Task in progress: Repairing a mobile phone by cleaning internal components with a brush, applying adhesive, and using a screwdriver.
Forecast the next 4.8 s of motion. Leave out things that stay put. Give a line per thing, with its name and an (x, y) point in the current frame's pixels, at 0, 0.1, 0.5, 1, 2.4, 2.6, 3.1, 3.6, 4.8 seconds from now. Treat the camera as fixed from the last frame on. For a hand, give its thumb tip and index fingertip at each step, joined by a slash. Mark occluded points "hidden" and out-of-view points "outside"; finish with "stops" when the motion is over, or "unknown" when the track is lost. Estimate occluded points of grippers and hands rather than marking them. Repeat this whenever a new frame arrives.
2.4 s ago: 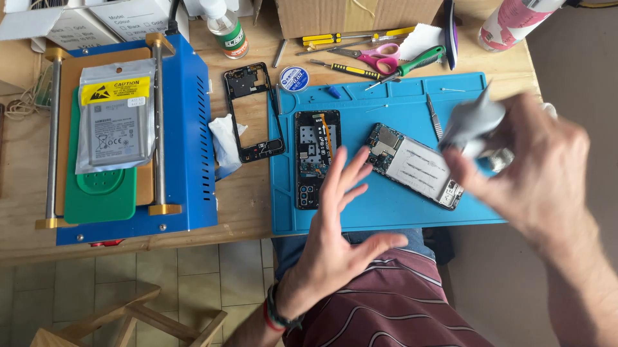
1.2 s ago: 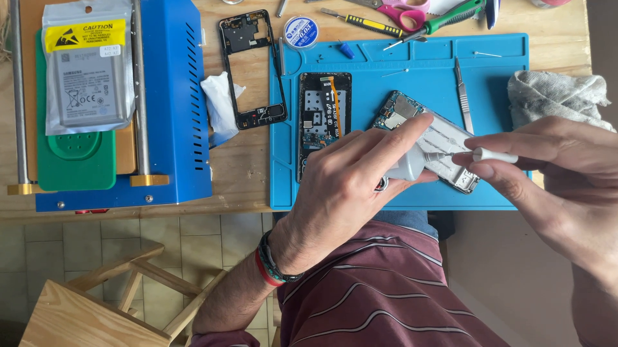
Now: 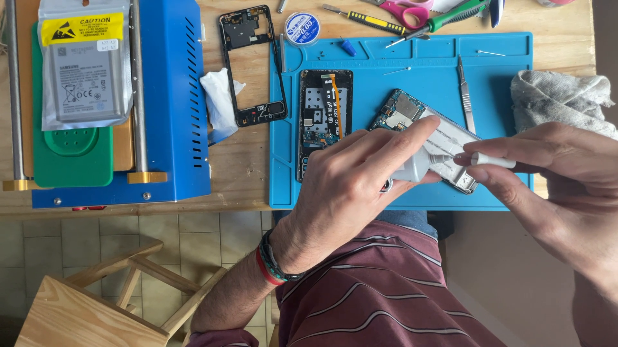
grey glue tube: (410, 166) (410, 166) (412, 168) (411, 170) (411, 171) (411, 172) (425, 200) (423, 188) (420, 193)
white glue cap: (493, 161) (498, 161) (497, 163) (488, 166) (493, 166) (490, 168) (471, 175) (454, 182) (443, 184)
left hand: (436, 170)/(429, 121) (437, 171)/(430, 120) (437, 171)/(431, 120) (433, 169)/(430, 120) (433, 166)/(427, 121) (432, 165)/(428, 123) (430, 159)/(463, 146) (400, 148)/(443, 133) (413, 162)/(441, 142)
right hand: (474, 164)/(475, 148) (477, 163)/(478, 148) (477, 166)/(480, 147) (469, 171)/(468, 154) (475, 173)/(475, 152) (472, 172)/(470, 155) (456, 190)/(452, 189) (458, 190)/(459, 178) (440, 195)/(463, 187)

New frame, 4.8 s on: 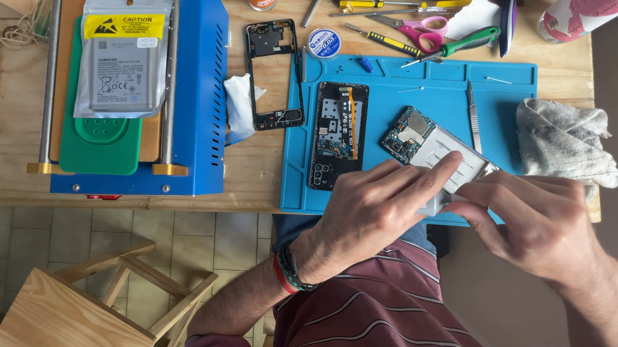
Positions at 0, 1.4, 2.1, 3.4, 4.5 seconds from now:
grey glue tube: (434, 203) (324, 221) (359, 229) (455, 254) (464, 242)
white glue cap: (454, 198) (345, 212) (379, 226) (470, 270) (490, 260)
opened phone with screen and mainboard: (435, 149) (434, 157) (504, 119) (539, 142) (511, 143)
left hand: (427, 174)/(457, 156) (362, 224)/(337, 188) (396, 239)/(378, 196) (506, 306)/(485, 226) (515, 286)/(488, 210)
right hand: (450, 207)/(472, 202) (433, 190)/(457, 133) (545, 127)/(464, 103) (553, 204)/(484, 149) (530, 196)/(483, 163)

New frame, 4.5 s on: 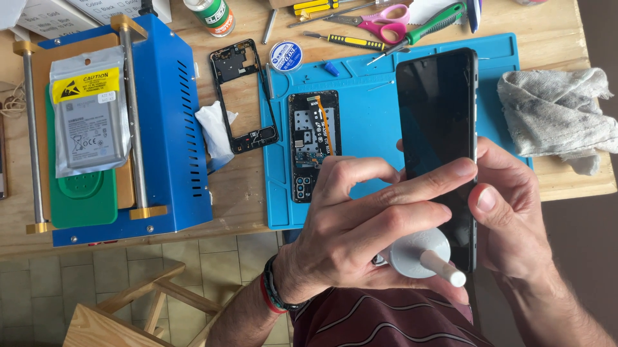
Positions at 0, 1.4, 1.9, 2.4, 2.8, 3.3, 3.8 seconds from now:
grey glue tube: (415, 253) (334, 243) (342, 242) (347, 249) (339, 264) (338, 278) (319, 263)
white glue cap: (443, 269) (357, 237) (360, 233) (375, 238) (383, 250) (370, 263) (356, 276)
opened phone with screen and mainboard: (438, 145) (412, 164) (418, 165) stops
left hand: (469, 296)/(439, 214) (371, 259)/(348, 213) (368, 265)/(351, 215) (372, 269)/(350, 221) (362, 284)/(345, 232) (361, 282)/(339, 252) (335, 274)/(324, 247)
right hand: (481, 194)/(439, 160) (403, 198)/(412, 152) (388, 246)/(364, 233) (368, 234)/(419, 246) (358, 248)/(380, 254) (335, 258)/(371, 270) (320, 266)/(358, 273)

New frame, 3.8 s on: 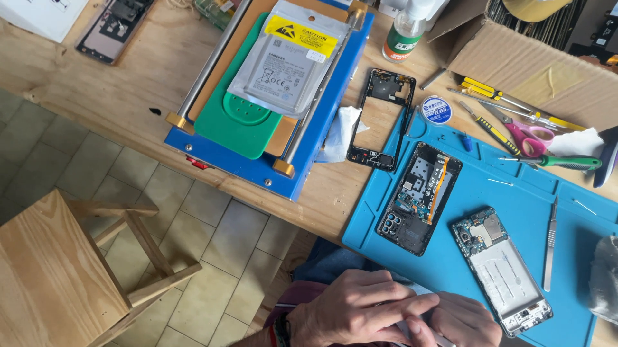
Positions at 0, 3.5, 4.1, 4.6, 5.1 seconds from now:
opened phone with screen and mainboard: (500, 272) (500, 272) (503, 269) (531, 272) (550, 257)
left hand: (427, 327)/(434, 298) (213, 286)/(207, 245) (486, 301)/(499, 292) (571, 253)/(543, 177) (548, 217)/(542, 179)
right hand: (414, 312)/(438, 337) (568, 331)/(543, 342) (496, 291)/(558, 277) (592, 327)/(556, 263) (616, 289)/(519, 265)

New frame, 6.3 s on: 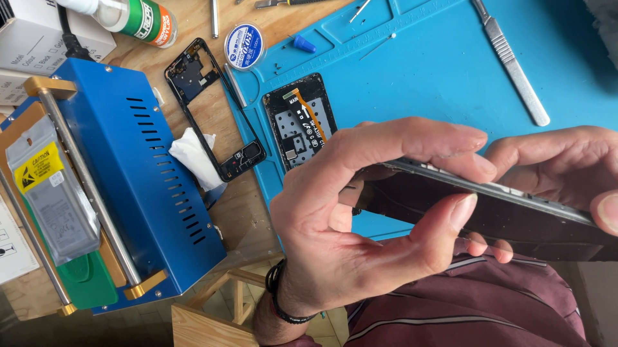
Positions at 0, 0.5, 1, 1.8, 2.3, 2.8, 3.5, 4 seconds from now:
opened phone with screen and mainboard: (483, 212) (479, 213) (480, 213) (464, 127) (460, 136) (460, 136) (497, 143) (476, 147)
left hand: (473, 200)/(453, 145) (463, 194)/(451, 153) (412, 196)/(394, 128) (290, 219)/(279, 207) (385, 255)/(359, 260) (390, 263)/(371, 278) (479, 190)/(544, 73) (519, 180)/(478, 97)
right hand: (608, 216)/(472, 205) (593, 216)/(469, 203) (602, 217)/(466, 193) (467, 187)/(509, 112) (484, 189)/(520, 110) unknown

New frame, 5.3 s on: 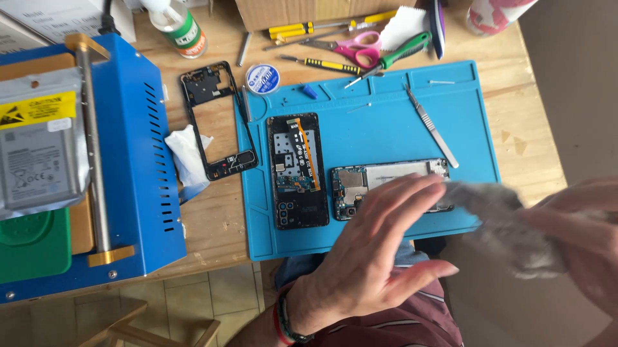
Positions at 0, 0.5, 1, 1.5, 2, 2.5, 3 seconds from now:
grey cleaning cloth: (502, 227) (478, 307) (490, 197) (500, 111) stops
purple toothbrush: (437, 27) (437, 27) (437, 27) (434, 12) (410, 221) (420, 261) (455, 192)
spray bottle with pink label: (494, 13) (494, 13) (494, 13) (494, 13) (494, 13) (550, 110) (615, 222)
left hand: (447, 264)/(439, 199) (452, 321)/(442, 304) (422, 285)/(438, 266) (359, 290)/(371, 277) (417, 233)/(443, 207) (418, 291)/(411, 269) (445, 214)/(462, 221)
right hand: (536, 211)/(532, 220) (501, 279)/(489, 249) unknown

